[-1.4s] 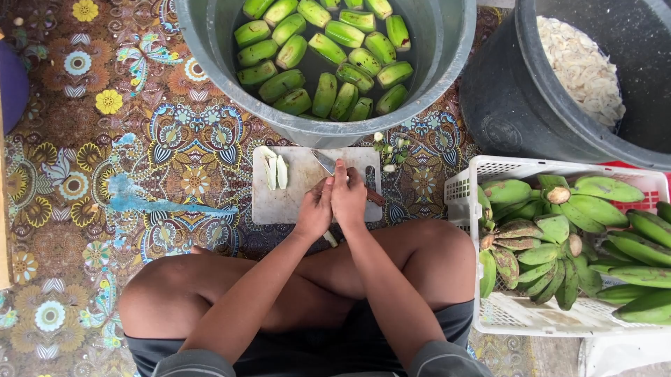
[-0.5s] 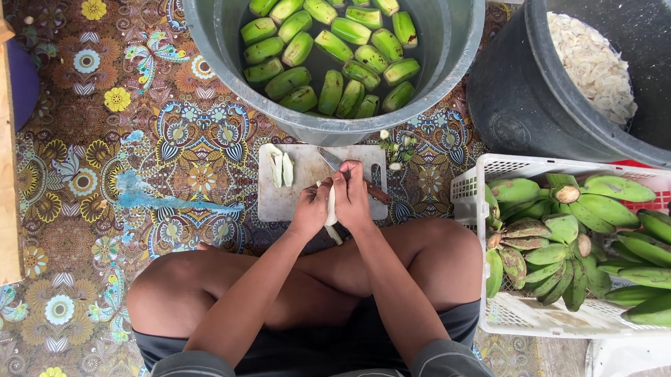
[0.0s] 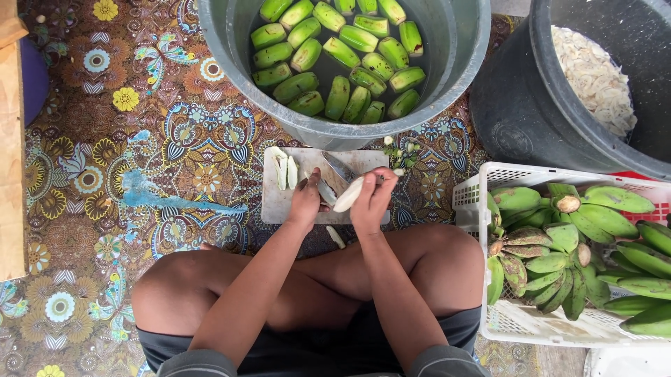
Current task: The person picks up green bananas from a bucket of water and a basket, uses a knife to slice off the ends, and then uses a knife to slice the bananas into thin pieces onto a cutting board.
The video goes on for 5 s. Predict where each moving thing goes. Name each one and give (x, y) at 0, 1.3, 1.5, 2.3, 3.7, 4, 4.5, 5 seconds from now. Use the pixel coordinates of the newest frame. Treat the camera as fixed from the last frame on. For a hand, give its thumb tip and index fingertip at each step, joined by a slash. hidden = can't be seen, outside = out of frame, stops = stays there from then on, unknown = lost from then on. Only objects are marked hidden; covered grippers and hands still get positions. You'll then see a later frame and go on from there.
peeled white banana: (349, 194) (337, 173) (306, 167) (334, 107) (11, 139) hidden hidden hidden
wide piece of banana peel: (326, 193) hidden hidden hidden (382, 171) stops
left hand: (318, 167)/(322, 182) (334, 179)/(326, 172) (305, 175)/(303, 173) (341, 119)/(327, 102) (7, 124)/(26, 150) (90, 84)/(92, 80) (329, 90)/(328, 94) (352, 97)/(332, 90)
right hand: (373, 175)/(375, 173) (374, 96)/(367, 101) (359, 83)/(364, 89) (359, 88)/(363, 97) (364, 89)/(367, 102) (359, 89)/(364, 100) (378, 83)/(373, 78) (377, 77)/(373, 79)

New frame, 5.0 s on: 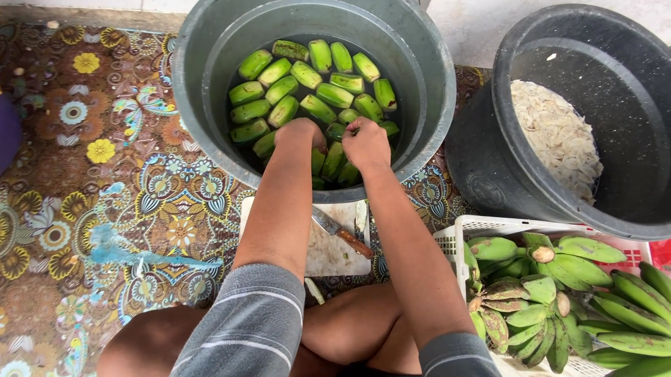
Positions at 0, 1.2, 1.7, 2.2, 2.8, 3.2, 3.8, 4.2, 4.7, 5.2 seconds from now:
knife with wooden handle: (340, 231) (340, 231) (340, 231) (341, 227) (348, 226) (418, 261) (553, 328) (596, 359) (579, 314) (535, 271)
green banana with brown blotches: (495, 328) (495, 328) (495, 328) (495, 328) (495, 328) hidden hidden hidden hidden (519, 325)
narrow strip of banana peel: (313, 290) hidden hidden (357, 221) (380, 222) stops
left hand: (327, 153)/(308, 144) (325, 138)/(314, 131) (320, 134)/(315, 128) (324, 133)/(317, 131) (373, 106)/(357, 118) (505, 159)/(485, 169) (496, 326)/(507, 324) (500, 336)/(527, 323) (500, 340)/(518, 325) (515, 330)/(529, 311)
right hand: (350, 136)/(346, 137) (299, 288)/(306, 282) (269, 248)/(277, 237) (356, 229)/(359, 209) (363, 238)/(363, 223) (494, 323)/(503, 331) (524, 331)/(517, 345) (559, 351)/(538, 348) (542, 304)/(542, 326) (519, 280)/(527, 295)

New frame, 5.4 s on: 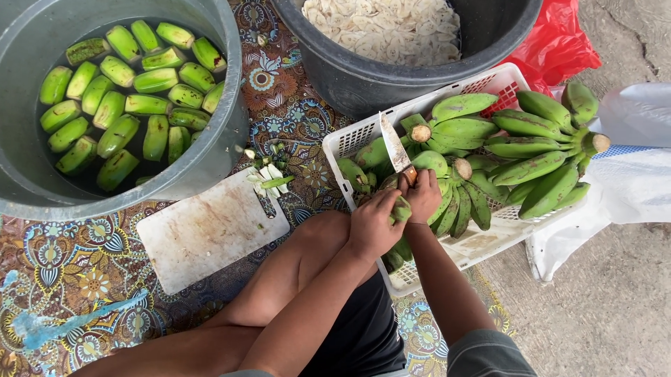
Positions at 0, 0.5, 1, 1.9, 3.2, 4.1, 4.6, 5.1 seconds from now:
knife with wooden handle: (399, 157) (397, 155) (323, 186) (192, 240) (200, 241) (206, 226) (203, 237) (197, 239)
green banana with brown blotches: (398, 209) (350, 172) (198, 243) (182, 247) (181, 240) stops
left hand: (407, 210)/(401, 190) (374, 169)/(352, 156) (189, 243)/(186, 250) (190, 251)/(172, 246) (189, 244)/(174, 237) stops
right hand: (405, 172)/(414, 182) (402, 172)/(414, 180) (355, 207)/(359, 206) (202, 256)/(217, 252) (212, 259)/(216, 254) (219, 244)/(223, 237) (209, 256)/(215, 249) (209, 257)/(217, 255)

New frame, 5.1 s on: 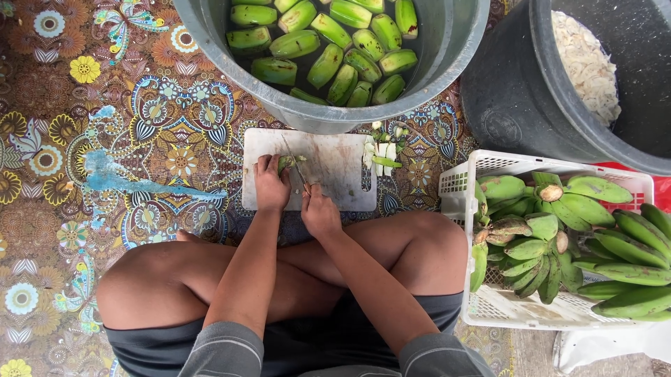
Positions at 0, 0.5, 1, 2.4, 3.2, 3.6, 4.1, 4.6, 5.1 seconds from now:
knife with wooden handle: (300, 173) (300, 173) (301, 173) (299, 170) (298, 170) (298, 175) (316, 174) (304, 173) (308, 173)
green banana with brown blotches: (281, 162) (280, 163) (282, 164) (282, 163) (281, 162) (280, 161) (269, 172) (273, 181) (279, 174)
left hand: (286, 172)/(279, 157) (287, 172)/(280, 157) (288, 172)/(280, 157) (289, 174)/(282, 158) (287, 173)/(280, 156) (287, 171)/(278, 157) (271, 167)/(248, 165) (290, 184)/(276, 177) (283, 181)/(281, 165)
right hand: (305, 195)/(310, 197) (303, 192)/(309, 195) (305, 196)/(312, 197) (305, 188)/(311, 192) (305, 189)/(310, 191) (305, 189)/(312, 188) (319, 194)/(326, 196) (313, 195)/(316, 193) (310, 195)/(317, 195)

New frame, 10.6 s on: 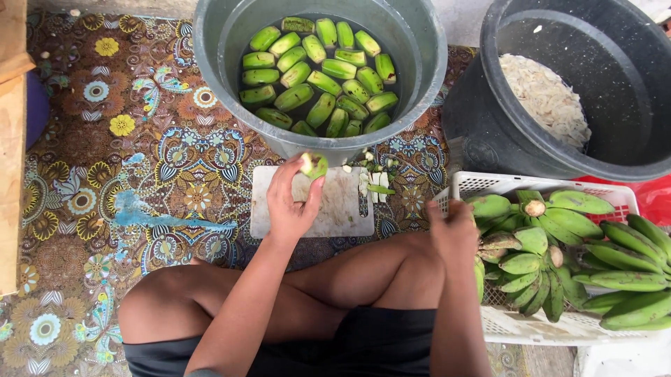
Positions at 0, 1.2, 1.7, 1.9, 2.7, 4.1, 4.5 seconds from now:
knife with wooden handle: (455, 178) (390, 60) (549, 264) (544, 262) (526, 256) (544, 221) (527, 208)
green banana with brown blotches: (312, 165) hidden (305, 125) stops
small green banana: (479, 279) (479, 279) (479, 279) (479, 279) (489, 290) (493, 287) (498, 288)
left hand: (319, 177)/(304, 156) (318, 104)/(307, 104) (408, 106)/(401, 116) (506, 226)/(505, 225) (479, 275)/(496, 269) (487, 277)/(503, 265) (498, 274)/(511, 268)
right hand: (432, 202)/(449, 206) (378, 85)/(388, 83) (537, 255)/(535, 272) (506, 273)/(499, 292) (505, 274)/(499, 291) (520, 229)/(521, 230) (506, 222)/(517, 242)

